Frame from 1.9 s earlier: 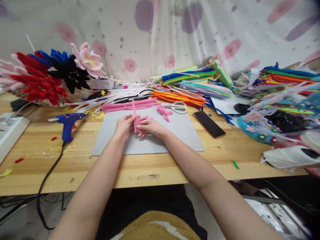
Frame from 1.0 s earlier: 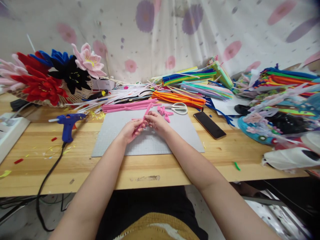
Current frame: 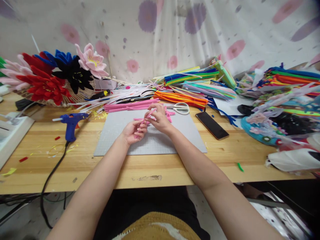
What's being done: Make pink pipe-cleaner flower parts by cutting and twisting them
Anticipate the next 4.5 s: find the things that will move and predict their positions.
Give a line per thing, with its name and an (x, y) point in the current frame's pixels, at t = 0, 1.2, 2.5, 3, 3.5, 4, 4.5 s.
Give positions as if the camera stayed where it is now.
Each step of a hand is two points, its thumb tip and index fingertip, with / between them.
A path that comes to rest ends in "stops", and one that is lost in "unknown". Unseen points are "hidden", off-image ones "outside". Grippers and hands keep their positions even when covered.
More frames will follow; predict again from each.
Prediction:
left hand: (144, 121)/(143, 122) (148, 119)/(147, 121) (145, 117)/(145, 118) (147, 121)/(146, 124) (144, 117)/(146, 117) (142, 113)/(141, 114) (139, 112)/(138, 113)
right hand: (145, 118)/(144, 117) (147, 115)/(149, 116) (146, 116)/(148, 116) (149, 116)/(150, 118) (144, 115)/(144, 116) (142, 117)/(144, 119) (135, 119)/(135, 122)

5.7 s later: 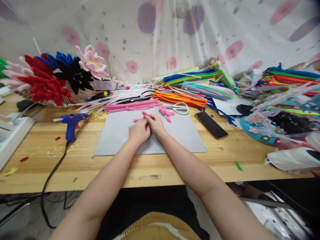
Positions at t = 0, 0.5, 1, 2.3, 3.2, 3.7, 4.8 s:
pink pipe-cleaner flower piece: (145, 117) (141, 123) (143, 123) (141, 124) (140, 122) (141, 121) (146, 125)
left hand: (148, 125)/(149, 125) (139, 118)/(137, 123) (143, 116)/(140, 121) (144, 118)/(141, 121) (139, 115)/(137, 118) (145, 118)/(144, 123) (147, 126)/(147, 128)
right hand: (144, 116)/(144, 117) (141, 121)/(142, 127) (142, 118)/(146, 124) (139, 120)/(142, 127) (137, 125)/(138, 131) (141, 125)/(144, 128) (145, 120)/(147, 123)

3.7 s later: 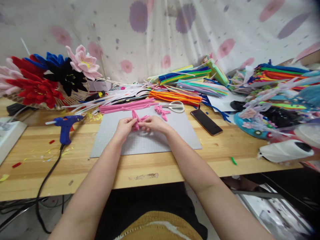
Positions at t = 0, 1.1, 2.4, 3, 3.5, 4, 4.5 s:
pink pipe-cleaner flower piece: (137, 121) (143, 124) (144, 120) stops
left hand: (141, 118)/(140, 122) (143, 125)/(143, 128) (147, 126)/(147, 128) (145, 124)/(147, 125) (144, 122)/(145, 123) (143, 122)/(142, 124) (144, 118)/(140, 118)
right hand: (137, 125)/(140, 128) (141, 120)/(143, 123) (141, 120)/(144, 123) (140, 119)/(141, 122) (142, 119)/(144, 122) (142, 119)/(147, 122) (142, 116)/(148, 119)

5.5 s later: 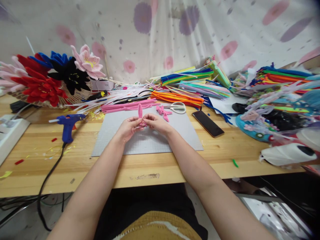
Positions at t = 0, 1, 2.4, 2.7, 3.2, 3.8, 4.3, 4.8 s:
left hand: (143, 120)/(142, 121) (147, 123)/(144, 124) (145, 122)/(146, 123) (144, 124)/(146, 123) (144, 121)/(145, 122) (144, 119)/(141, 115) (146, 122)/(147, 123) (150, 125)/(146, 124)
right hand: (142, 120)/(143, 121) (143, 120)/(144, 121) (142, 118)/(146, 120) (142, 119)/(146, 121) (142, 119)/(145, 120) (145, 114)/(148, 116) (143, 119)/(146, 119) (143, 118)/(148, 119)

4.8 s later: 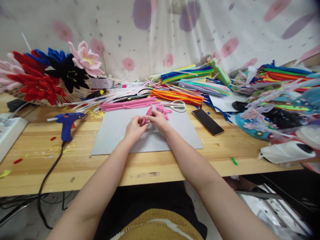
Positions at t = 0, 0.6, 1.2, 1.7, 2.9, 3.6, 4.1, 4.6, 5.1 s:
pink pipe-cleaner flower piece: (146, 118) (146, 118) (148, 118) (148, 118) (146, 117) (144, 117) (140, 120) stops
left hand: (150, 124)/(146, 122) (147, 121)/(146, 123) (150, 121)/(150, 123) (148, 122)/(149, 124) (150, 122)/(148, 125) (146, 120)/(147, 122) (143, 116)/(140, 118) (138, 114)/(137, 117) (141, 116)/(137, 117)
right hand: (143, 117)/(148, 117) (143, 119)/(147, 120) (146, 118)/(149, 118) (145, 119)/(148, 120) (143, 118)/(148, 120) (142, 116)/(146, 119) (140, 122)/(142, 124) stops

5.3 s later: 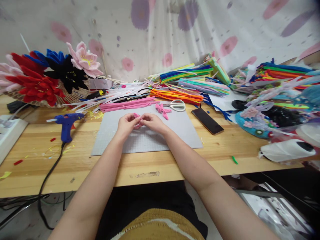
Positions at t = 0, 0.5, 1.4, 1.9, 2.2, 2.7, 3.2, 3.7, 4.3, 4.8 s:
left hand: (143, 117)/(140, 118) (136, 115)/(135, 116) (141, 116)/(136, 120) (138, 113)/(136, 117) (143, 118)/(141, 120) stops
right hand: (139, 121)/(140, 122) (138, 122)/(138, 122) (136, 125)/(135, 130) (138, 124)/(138, 128) (140, 123)/(141, 125) (140, 122)/(142, 123) (141, 122)/(142, 123) (141, 120)/(141, 122) (140, 120)/(140, 121) (140, 120)/(139, 121)

